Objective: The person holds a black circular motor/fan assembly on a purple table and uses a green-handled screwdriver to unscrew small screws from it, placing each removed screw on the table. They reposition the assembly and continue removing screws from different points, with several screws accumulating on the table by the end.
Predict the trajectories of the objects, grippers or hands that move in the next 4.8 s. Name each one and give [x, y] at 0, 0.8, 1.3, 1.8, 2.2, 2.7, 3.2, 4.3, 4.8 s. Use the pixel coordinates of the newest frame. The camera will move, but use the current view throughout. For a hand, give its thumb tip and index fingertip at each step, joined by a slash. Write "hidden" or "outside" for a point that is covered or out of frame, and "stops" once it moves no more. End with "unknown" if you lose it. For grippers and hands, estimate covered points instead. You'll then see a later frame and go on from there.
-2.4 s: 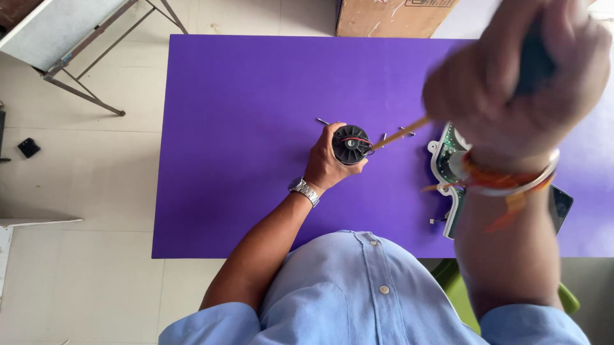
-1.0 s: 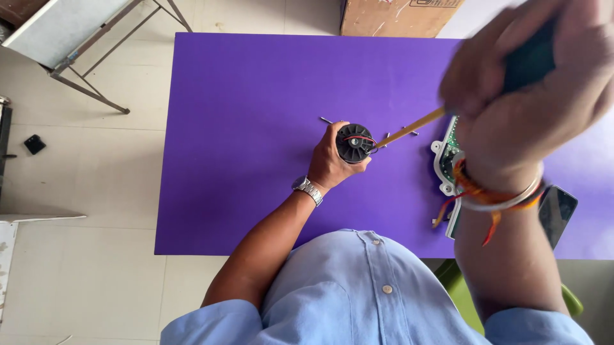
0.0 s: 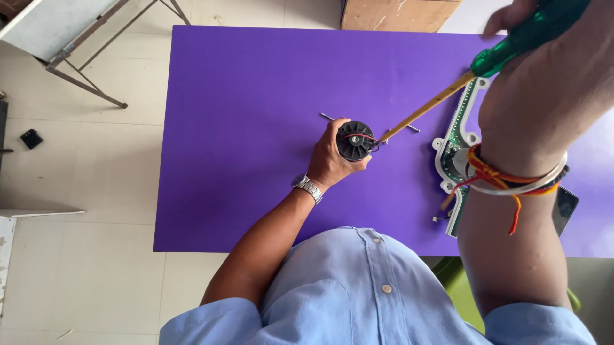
green-handled screwdriver: [462, 81] [443, 125] [437, 125] [438, 96] [439, 88] [424, 114] [434, 114] [416, 129] [432, 107]
right hand: [602, 3]/[519, 51] outside/[502, 114] outside/[492, 107] [576, 0]/[483, 62] [401, 104]/[407, 101] [394, 123]/[403, 113] [392, 120]/[400, 107] [390, 137]/[395, 111] [395, 117]/[415, 95]

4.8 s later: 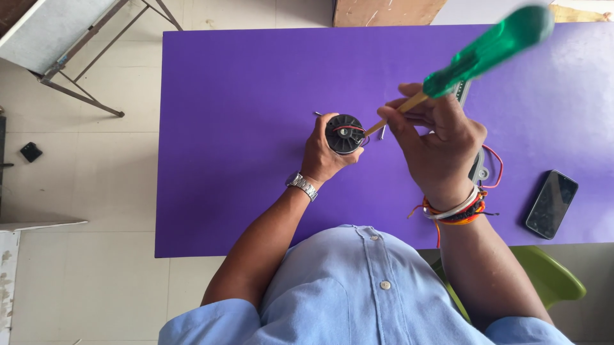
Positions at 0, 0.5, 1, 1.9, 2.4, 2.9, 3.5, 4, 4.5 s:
green-handled screwdriver: [420, 98] [422, 92] [440, 84] [373, 148] stops
right hand: [385, 110]/[404, 88] [394, 111]/[400, 87] [409, 107]/[420, 78] [369, 146]/[375, 140] [370, 142]/[379, 134] [354, 150]/[368, 143] [357, 146]/[363, 138] [361, 147]/[380, 114] [360, 148]/[358, 137]

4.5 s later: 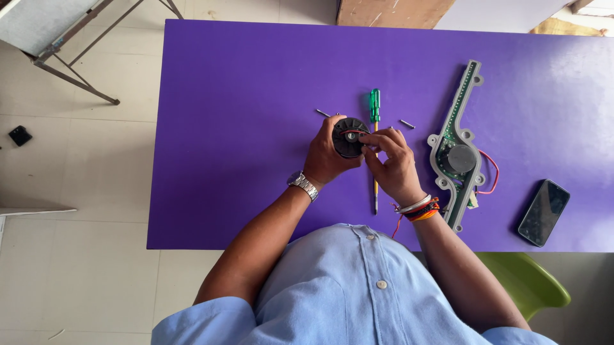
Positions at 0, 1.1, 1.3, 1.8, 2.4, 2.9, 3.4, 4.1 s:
right hand: [363, 150]/[362, 139] [359, 148]/[371, 145] [364, 149]/[364, 141] [359, 146]/[375, 145] [360, 146]/[367, 144] [364, 150]/[363, 142] [363, 151]/[362, 142] [361, 147]/[372, 146]

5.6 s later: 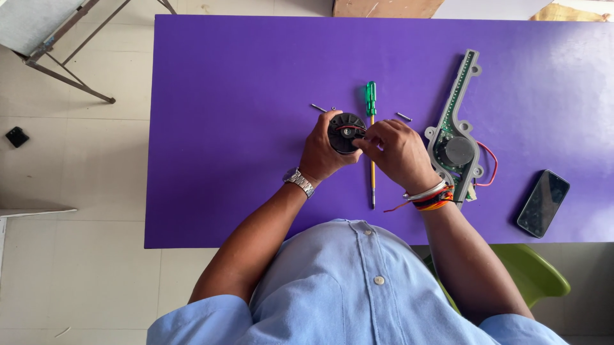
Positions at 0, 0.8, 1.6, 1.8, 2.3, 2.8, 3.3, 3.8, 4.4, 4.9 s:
right hand: [358, 144]/[369, 141] [365, 143]/[361, 133] [362, 144]/[367, 137] [367, 145]/[363, 136] [367, 146]/[364, 136] [368, 147]/[363, 136] [366, 144]/[363, 134] [366, 147]/[364, 132] [363, 147]/[370, 133] [367, 146]/[365, 129]

